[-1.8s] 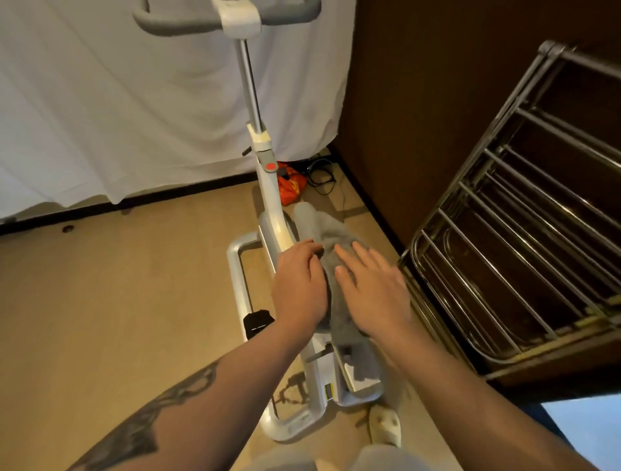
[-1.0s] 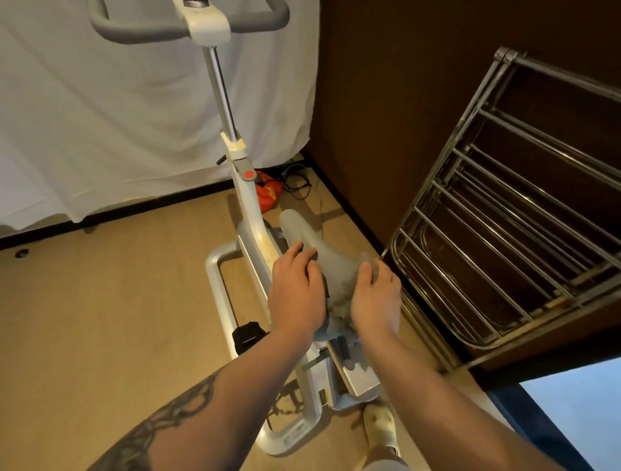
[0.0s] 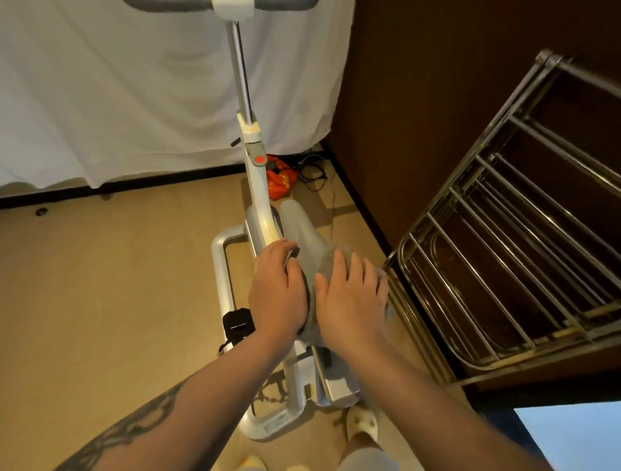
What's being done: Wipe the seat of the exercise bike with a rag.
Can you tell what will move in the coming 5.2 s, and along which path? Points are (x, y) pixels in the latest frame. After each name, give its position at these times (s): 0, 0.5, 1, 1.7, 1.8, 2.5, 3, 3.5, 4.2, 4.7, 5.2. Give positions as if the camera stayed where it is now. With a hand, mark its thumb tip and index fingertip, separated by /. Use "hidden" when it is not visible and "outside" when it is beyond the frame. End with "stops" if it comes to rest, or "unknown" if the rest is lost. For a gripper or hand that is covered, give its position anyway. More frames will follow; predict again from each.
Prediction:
gray rag: (344, 291) (304, 257) (313, 254) (324, 271) (328, 274) (327, 288) (337, 286) (349, 301) (329, 283) (317, 269) (303, 240)
left hand: (289, 255)/(298, 242) (277, 259)/(289, 251) (276, 260)/(291, 252) (273, 265)/(292, 258) (275, 263)/(296, 256) (299, 252)/(295, 225) (302, 254)/(307, 235) (301, 256)/(303, 233) (284, 267)/(288, 250) (273, 270)/(286, 264) (284, 255)/(294, 266)
right hand: (323, 272)/(341, 250) (312, 230)/(315, 225) (307, 236)/(318, 225) (296, 258)/(296, 229) (303, 283)/(299, 249) (326, 271)/(338, 243) (331, 256)/(339, 245) (356, 255)/(350, 261) (314, 250)/(322, 238) (300, 235)/(313, 213) (281, 229)/(273, 208)

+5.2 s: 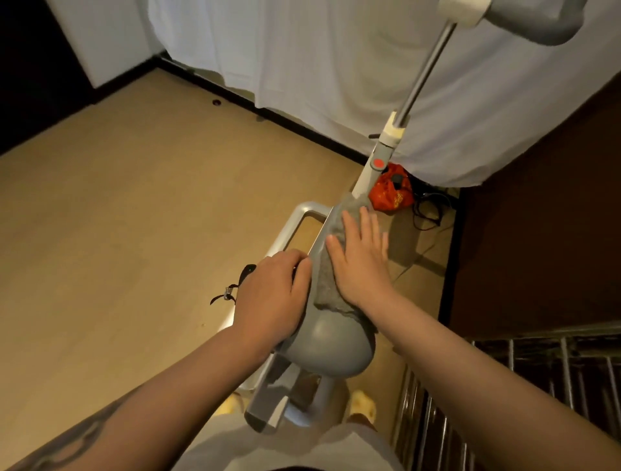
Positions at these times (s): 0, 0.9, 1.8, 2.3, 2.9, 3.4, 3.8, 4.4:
gray rag: (342, 256) (340, 262) (326, 296) (340, 264) (347, 244) (308, 294) (298, 303) (306, 302)
left hand: (306, 255)/(310, 271) (292, 288)/(281, 272) (277, 292)/(265, 274) (274, 294)/(264, 274) (272, 295)/(264, 275) (264, 309)/(237, 297) (260, 322)/(231, 304) (258, 318)/(243, 299)
right hand: (329, 231)/(341, 209) (314, 236)/(317, 245) (296, 266)/(278, 273) (322, 217)/(321, 244) (338, 211)/(336, 231) (267, 269)/(270, 276) (243, 291)/(241, 299) (251, 283)/(240, 285)

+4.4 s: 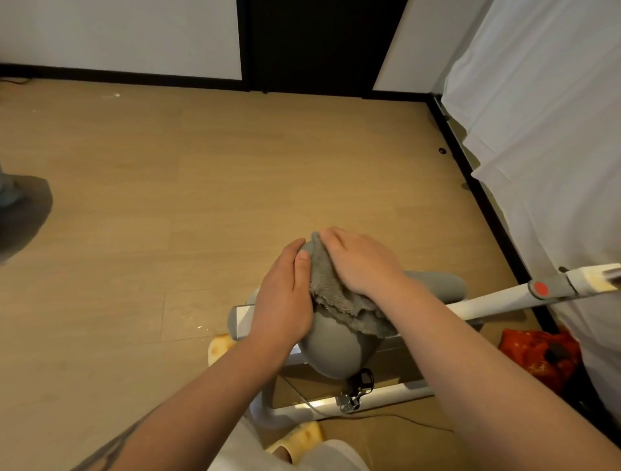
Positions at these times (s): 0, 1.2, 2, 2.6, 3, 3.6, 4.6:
gray rag: (343, 291) (406, 297) (403, 290) (378, 303) (371, 332) (324, 336) (335, 311)
left hand: (303, 248)/(309, 235) (366, 256)/(371, 260) (358, 254)/(370, 261) (353, 251)/(371, 259) (355, 256)/(384, 264) (372, 293)/(386, 323) (376, 290)/(391, 317)
right hand: (325, 232)/(318, 233) (395, 277)/(401, 253) (382, 285)/(397, 263) (373, 292)/(392, 285) (361, 326)/(387, 323) (338, 364)/(357, 378) (344, 308)/(370, 338)

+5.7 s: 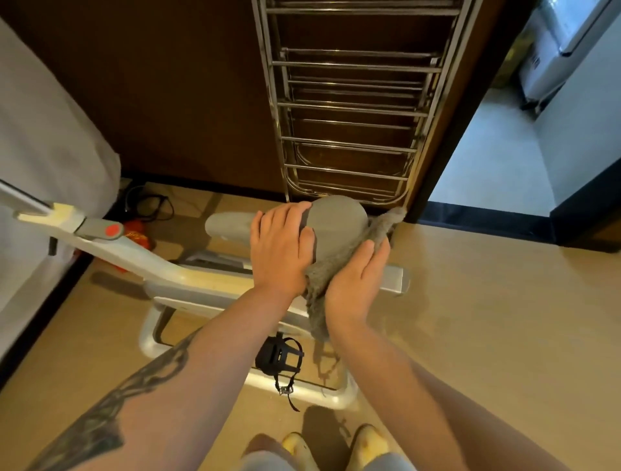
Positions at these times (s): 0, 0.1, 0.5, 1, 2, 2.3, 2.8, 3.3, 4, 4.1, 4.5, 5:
gray rag: (344, 262) (340, 265) (340, 262) (332, 265) (328, 277) (340, 265) (345, 247) (345, 236) (385, 269) (383, 275) (382, 278) (378, 285)
left hand: (304, 226)/(308, 207) (304, 225)/(306, 205) (307, 231)/(309, 209) (318, 226)/(335, 199) (317, 228)/(332, 200) (318, 222)/(330, 199) (319, 208)/(327, 192) (310, 215)/(314, 195) (360, 272)/(328, 246) (382, 293)/(347, 268) (397, 296)/(365, 277) (384, 302)/(357, 274)
right hand: (373, 242)/(375, 226) (357, 249)/(365, 231) (363, 247)/(370, 235) (360, 267)/(356, 252) (362, 253)/(363, 249) (351, 234)/(366, 228) (345, 192)/(345, 183) (326, 199)/(316, 198) (383, 265)/(367, 253) (389, 281)/(366, 270) (395, 296)/(371, 271) (363, 268)/(352, 269)

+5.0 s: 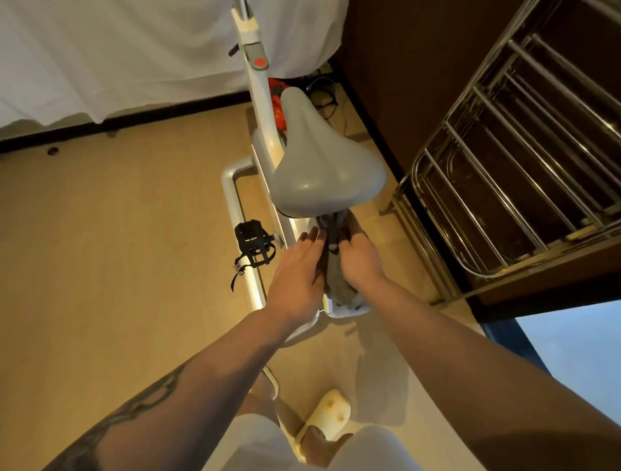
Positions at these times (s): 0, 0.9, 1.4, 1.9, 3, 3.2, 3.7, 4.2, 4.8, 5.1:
gray rag: (340, 264) (341, 263) (349, 268) (344, 258) (346, 264) (344, 263) (350, 275) (374, 163) (347, 172) (355, 178)
left hand: (320, 269)/(328, 230) (324, 260)/(322, 224) (328, 265)/(336, 244) (328, 266)/(335, 246) (332, 265)/(340, 247) (329, 264)/(341, 243) (327, 269)/(339, 239) (315, 178)/(334, 147) (327, 139)/(335, 125) (323, 137)/(332, 119)
right hand: (343, 239)/(340, 235) (344, 235)/(340, 225) (353, 247)/(351, 243) (342, 258)/(338, 251) (347, 247)/(345, 249) (343, 252)/(342, 243) (351, 274)/(357, 253) (370, 159)/(372, 129) (354, 139)/(352, 137) (367, 136)/(358, 140)

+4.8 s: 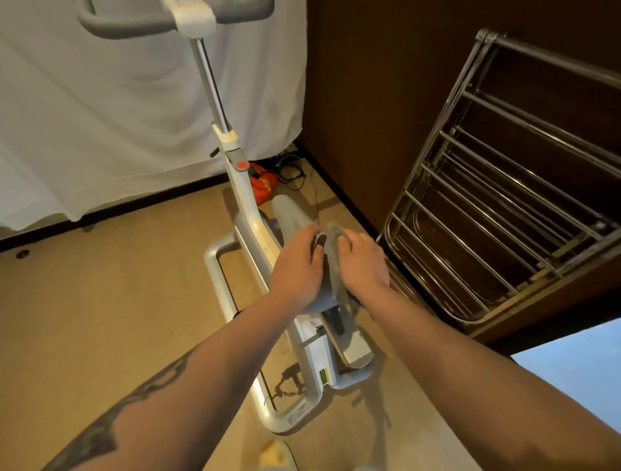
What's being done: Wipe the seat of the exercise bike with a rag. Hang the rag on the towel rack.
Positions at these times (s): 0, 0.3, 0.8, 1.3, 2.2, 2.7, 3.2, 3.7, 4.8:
gray rag: (341, 262) (348, 267) (329, 235) (313, 239) (344, 248) (443, 160) (603, 185) outside outside
left hand: (322, 243)/(327, 230) (318, 240)/(322, 223) (297, 237)/(299, 217) (284, 247)/(283, 231) (322, 229)/(326, 225) (442, 105)/(445, 109) outside outside outside
right hand: (343, 237)/(339, 232) (353, 232)/(345, 233) (316, 234)/(308, 212) (294, 226)/(279, 206) (357, 212)/(357, 217) (489, 120)/(490, 125) outside outside outside

